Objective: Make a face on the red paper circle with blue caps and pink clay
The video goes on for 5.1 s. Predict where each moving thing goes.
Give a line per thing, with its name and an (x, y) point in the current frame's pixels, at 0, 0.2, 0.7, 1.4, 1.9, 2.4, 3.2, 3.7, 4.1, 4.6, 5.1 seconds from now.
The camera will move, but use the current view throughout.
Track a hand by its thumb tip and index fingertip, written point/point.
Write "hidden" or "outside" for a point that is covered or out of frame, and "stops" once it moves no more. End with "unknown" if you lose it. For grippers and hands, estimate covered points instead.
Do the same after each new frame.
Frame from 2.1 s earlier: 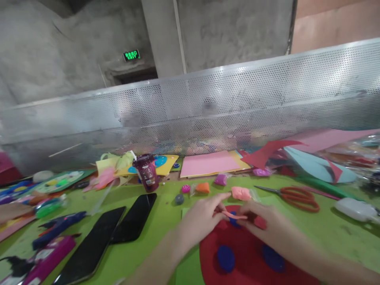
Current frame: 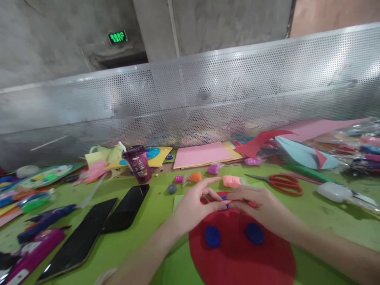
thin pink clay strip: (226, 202) (226, 202) (224, 201) (221, 207) (223, 210) stops
white glue bottle: (334, 192) (334, 192) (334, 192) (334, 192) (334, 192) (342, 193) (288, 155) (289, 153) (292, 157) (287, 157) hidden
left hand: (230, 203)/(223, 179) (229, 202)/(221, 179) (226, 204)/(219, 177) (211, 201)/(216, 181) (216, 205)/(222, 188) (214, 202)/(221, 189) (216, 205)/(221, 182) (218, 206)/(220, 182) (219, 207)/(221, 182) (218, 203)/(217, 178) (165, 179)/(153, 164)
right hand: (231, 202)/(225, 203) (231, 202)/(224, 203) (231, 201)/(226, 203) (233, 207)/(228, 210) (232, 213)/(227, 218) (337, 191)/(332, 181) (278, 167)/(274, 156) (282, 145)/(273, 148) (281, 143)/(275, 151) (282, 138)/(273, 156) unknown

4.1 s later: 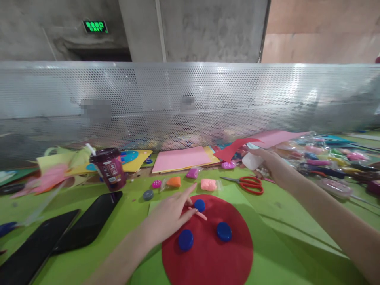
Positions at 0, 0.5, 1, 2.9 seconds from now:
white glue bottle: (252, 161) (249, 161) hidden (238, 163)
left hand: (194, 209)/(197, 184) (193, 204)/(194, 181) (140, 183)/(127, 168) (169, 186)/(157, 169)

